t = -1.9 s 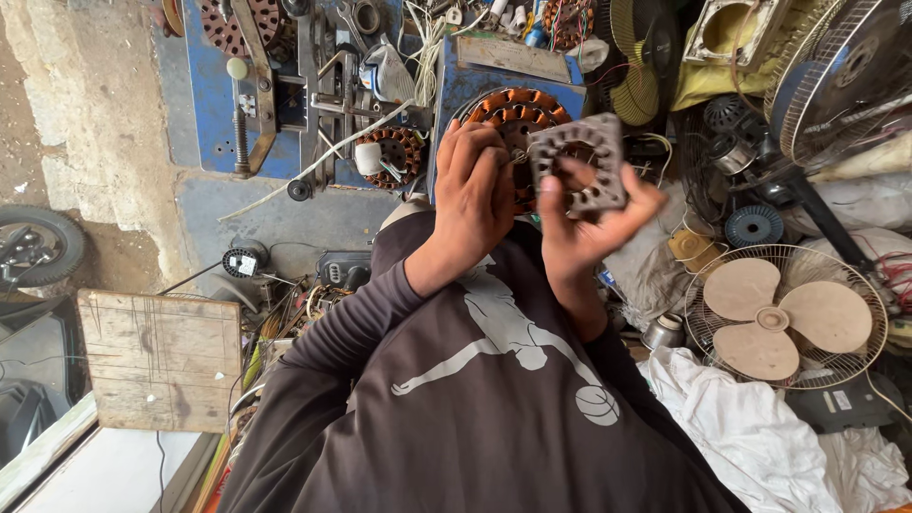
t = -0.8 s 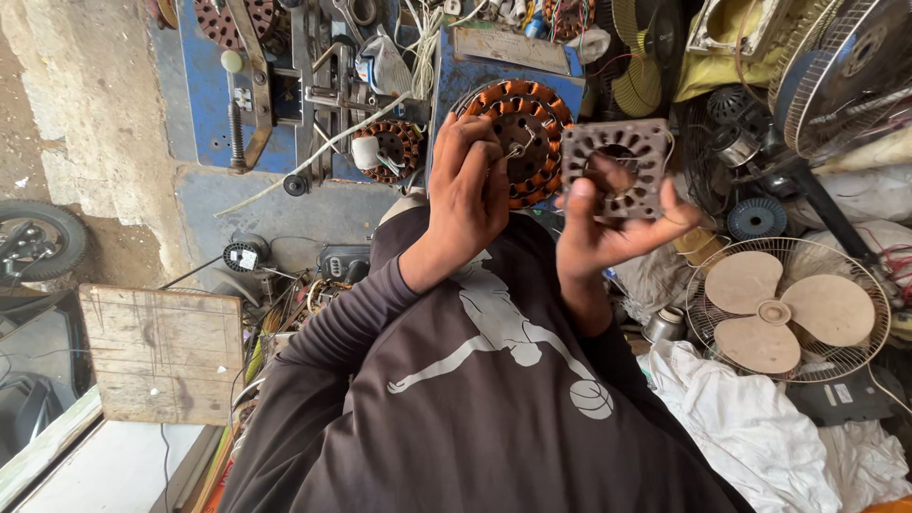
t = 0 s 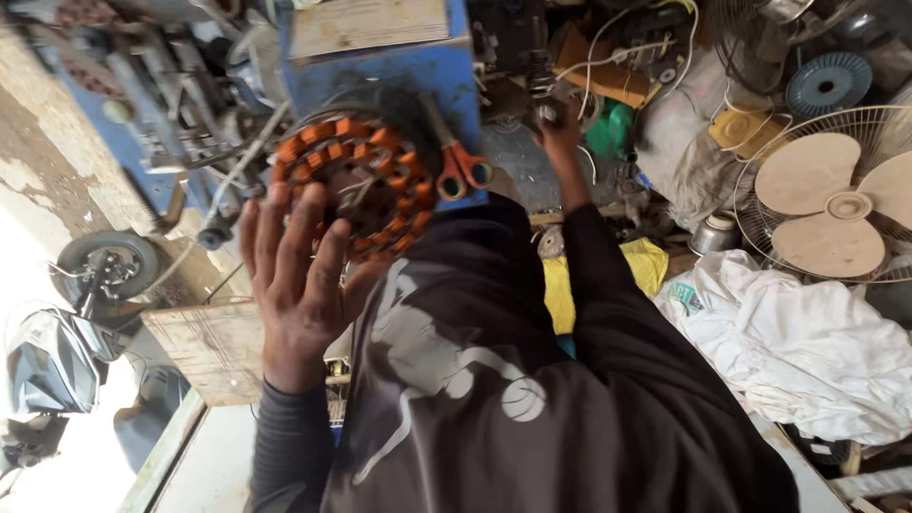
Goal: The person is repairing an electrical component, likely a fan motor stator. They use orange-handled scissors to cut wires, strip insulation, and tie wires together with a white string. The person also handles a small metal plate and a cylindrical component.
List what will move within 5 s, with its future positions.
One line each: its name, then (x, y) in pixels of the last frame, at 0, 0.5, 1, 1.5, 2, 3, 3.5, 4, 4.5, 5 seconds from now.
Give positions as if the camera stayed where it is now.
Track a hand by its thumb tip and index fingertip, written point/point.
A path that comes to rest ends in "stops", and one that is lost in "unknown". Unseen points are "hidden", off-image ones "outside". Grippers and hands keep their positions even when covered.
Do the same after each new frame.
round stator with bright copper windings: (353, 185) (418, 175) (411, 215) (363, 427) (284, 288) (253, 316) (266, 308) (279, 292) (286, 305) (254, 352)
left hand: (377, 255)/(329, 215) (483, 242)/(412, 182) (459, 259)/(373, 201) (365, 409)/(324, 481) (344, 324)/(234, 300) (303, 330)/(286, 282) (293, 315)/(302, 301) (304, 304)/(308, 286) (288, 300)/(291, 297) (204, 323)/(229, 327)
right hand: (523, 83)/(553, 48) (513, 32)/(528, 9) (553, 105)/(556, 118) (383, 349)/(354, 315) (269, 311)/(297, 275) (276, 342)/(273, 339) (263, 358)/(282, 302) (413, 282)/(427, 270) (453, 213)/(455, 198) (438, 237)/(447, 226)

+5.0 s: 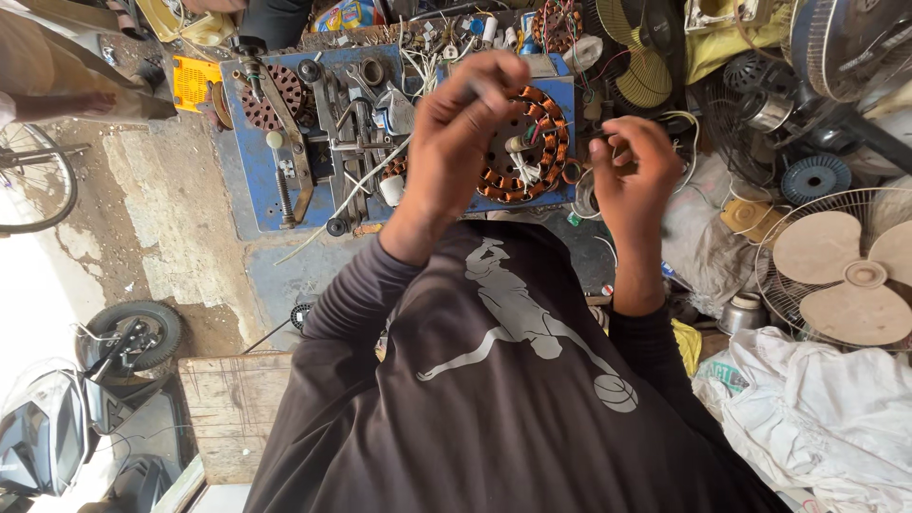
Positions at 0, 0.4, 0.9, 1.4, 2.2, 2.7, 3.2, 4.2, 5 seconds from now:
round stator with bright copper windings: (516, 143) (500, 145) (536, 121) (554, 245) (563, 280) (521, 260) (489, 267) (483, 257) (466, 217)
round stator with darker copper windings: (399, 171) (399, 171) (399, 171) (399, 171) (399, 171) (399, 171) (399, 171) (400, 158) (395, 229)
white string spool: (392, 188) (392, 188) (392, 188) hidden hidden (321, 209) hidden hidden hidden
left hand: (497, 104)/(504, 118) (520, 307)/(528, 290) (376, 275)/(362, 259) (431, 176)/(407, 146) (438, 174)/(436, 144) (349, 205)/(294, 194) (327, 88)/(298, 35) (414, 180)/(420, 167) (398, 273)/(408, 258)
right hand: (592, 145)/(603, 131) (495, 162)/(512, 137) (501, 112)/(522, 102) (554, 241)/(563, 227) (563, 279)/(572, 270) (515, 269)/(523, 261) (478, 265)/(487, 259) (467, 239)/(480, 235) (449, 213)/(457, 210)

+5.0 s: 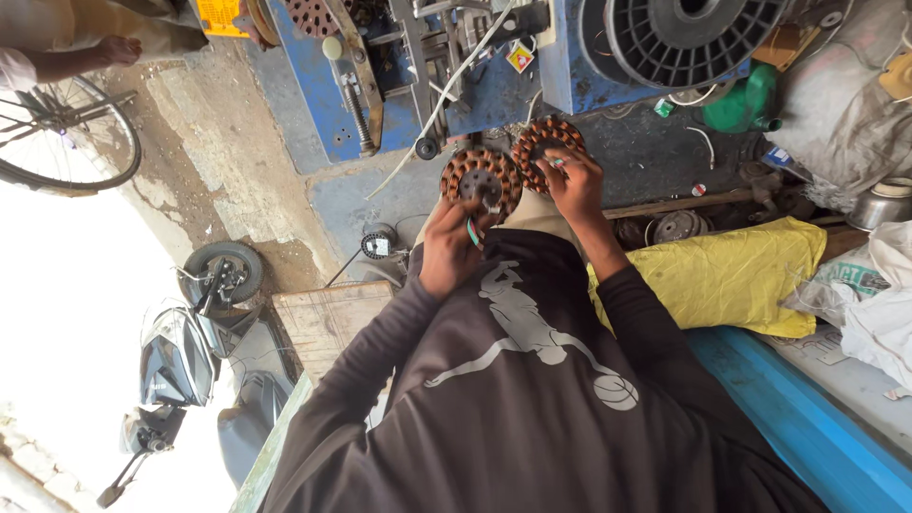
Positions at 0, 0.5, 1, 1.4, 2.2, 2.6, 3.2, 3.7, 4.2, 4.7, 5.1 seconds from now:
round stator with bright copper windings: (549, 152) (512, 95) (515, 47) stops
round stator with darker copper windings: (480, 185) (468, 221) (533, 125) outside outside outside outside outside stops
white string spool: hidden hidden hidden hidden hidden hidden (404, 121) (425, 113) (446, 133) (562, 150) (642, 149)
length of white string: hidden hidden hidden hidden hidden hidden hidden hidden (498, 161) (683, 124) (766, 105)
left hand: (485, 234)/(497, 218) (473, 278)/(487, 258) (524, 191)/(555, 173) outside outside outside (415, 116)/(383, 86) (402, 137)/(410, 84) (472, 139)/(456, 102) (609, 145)/(603, 140) (676, 145)/(660, 148)
right hand: (535, 156)/(544, 150) (493, 87)/(502, 82) (548, 176)/(592, 118) (693, 22)/outside outside outside (765, 3)/outside (552, 152)/(571, 102) (538, 163)/(546, 161) (779, 102)/(784, 112) (879, 67)/(869, 74)

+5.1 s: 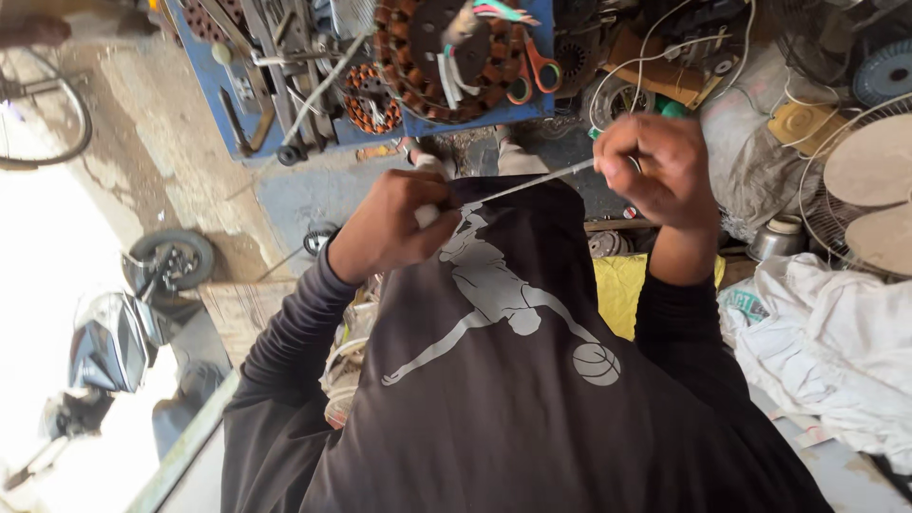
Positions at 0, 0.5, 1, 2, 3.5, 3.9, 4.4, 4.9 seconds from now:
white string spool: (428, 214) (468, 223) (513, 242) (368, 263) (400, 290) hidden hidden hidden
orange-handled scissors: (533, 68) (533, 68) (533, 68) (557, 57) (454, 181) (453, 248) (446, 256) (453, 241)
length of white string: (527, 184) (554, 157) (600, 150) hidden (405, 224) hidden hidden hidden
left hand: (455, 213)/(447, 212) (490, 220)/(487, 214) (526, 221)/(528, 225) (375, 240)/(377, 240) (386, 262)/(398, 262) (383, 266)/(390, 262) (398, 273)/(398, 279) (414, 277)/(409, 285)
right hand: (605, 163)/(612, 164) (617, 101)/(622, 105) (690, 81)/(688, 84) (548, 74)/(560, 44) (437, 208)/(432, 178) (464, 257)/(463, 268) (457, 267)/(467, 268) (460, 243)/(475, 254)

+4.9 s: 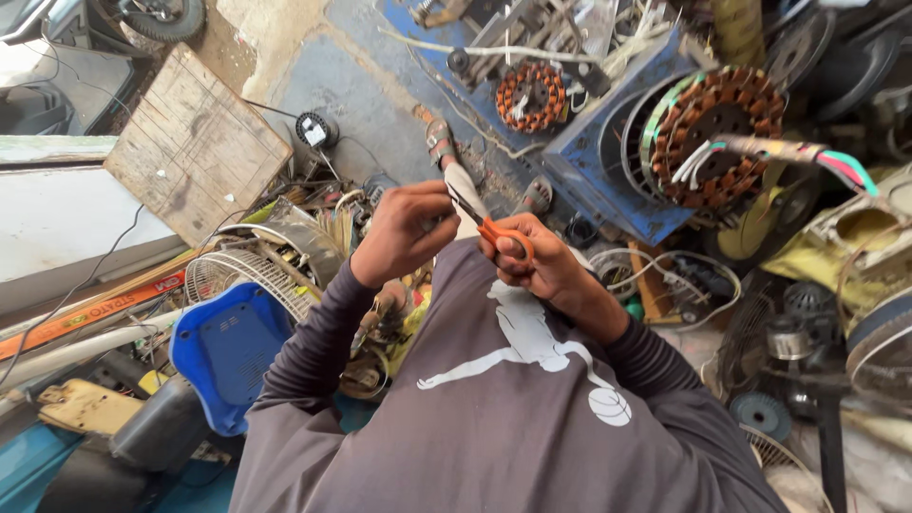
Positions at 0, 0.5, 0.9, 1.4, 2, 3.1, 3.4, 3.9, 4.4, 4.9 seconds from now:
orange-handled scissors: (493, 232) (492, 235) (493, 235) (511, 234) (678, 263) (629, 210) (617, 189) (628, 201) stops
length of white string: hidden hidden hidden hidden hidden hidden hidden (496, 108) (529, 170) (641, 160)
left hand: (454, 223)/(441, 223) (452, 228)/(437, 229) (454, 225)/(439, 225) (464, 226)/(452, 222) (485, 117)/(487, 130) (511, 54)/(511, 45) (492, 93)/(499, 82) (493, 119)/(511, 78) (541, 108)/(562, 62) (612, 204)/(635, 189)
right hand: (507, 239)/(493, 257) (515, 235)/(499, 257) (519, 239)/(502, 260) (543, 235)/(508, 256) (653, 263)/(652, 278) (640, 204)/(669, 194) (628, 189)/(655, 182) (502, 146)/(523, 105) (542, 170)/(542, 179) (640, 213)/(674, 176)

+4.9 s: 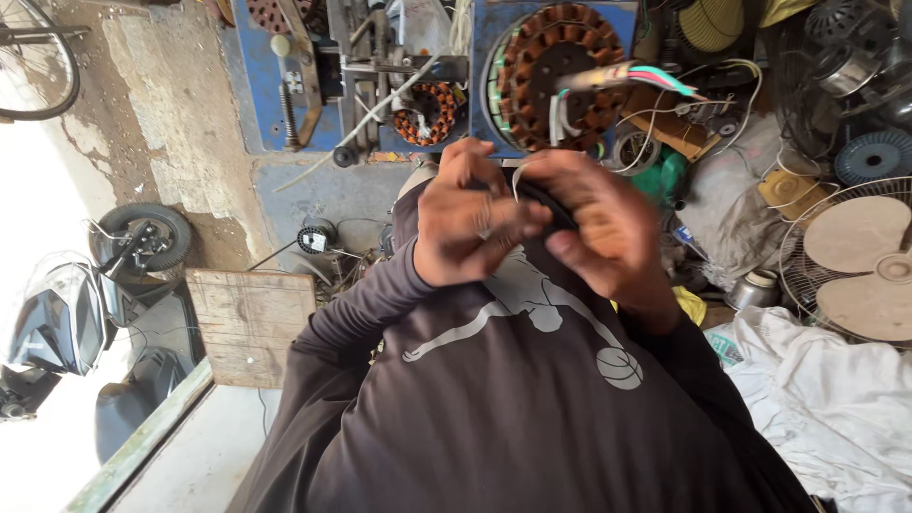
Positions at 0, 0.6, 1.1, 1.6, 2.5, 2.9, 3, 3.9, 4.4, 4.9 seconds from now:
length of white string: (516, 182) (569, 139) (548, 112) (545, 103) (511, 95) (502, 96) (499, 97) (500, 118) (506, 122) (505, 130)
left hand: (530, 227)/(532, 212) (526, 130)/(515, 118) (505, 126)/(510, 80) (510, 124)/(523, 84) (409, 109)/(415, 104) (404, 122)/(400, 119) (400, 131)/(400, 126) (411, 118)/(424, 120) (475, 109)/(466, 79) (489, 116)/(477, 75)
right hand: (553, 232)/(554, 171) (606, 149)/(612, 145) (569, 125)/(572, 105) (550, 112)/(558, 96) (627, 122)/(638, 108) (554, 131)/(562, 124) (554, 130)/(561, 128) (546, 153)/(560, 143) (533, 139)/(542, 125) (519, 147)/(522, 135)

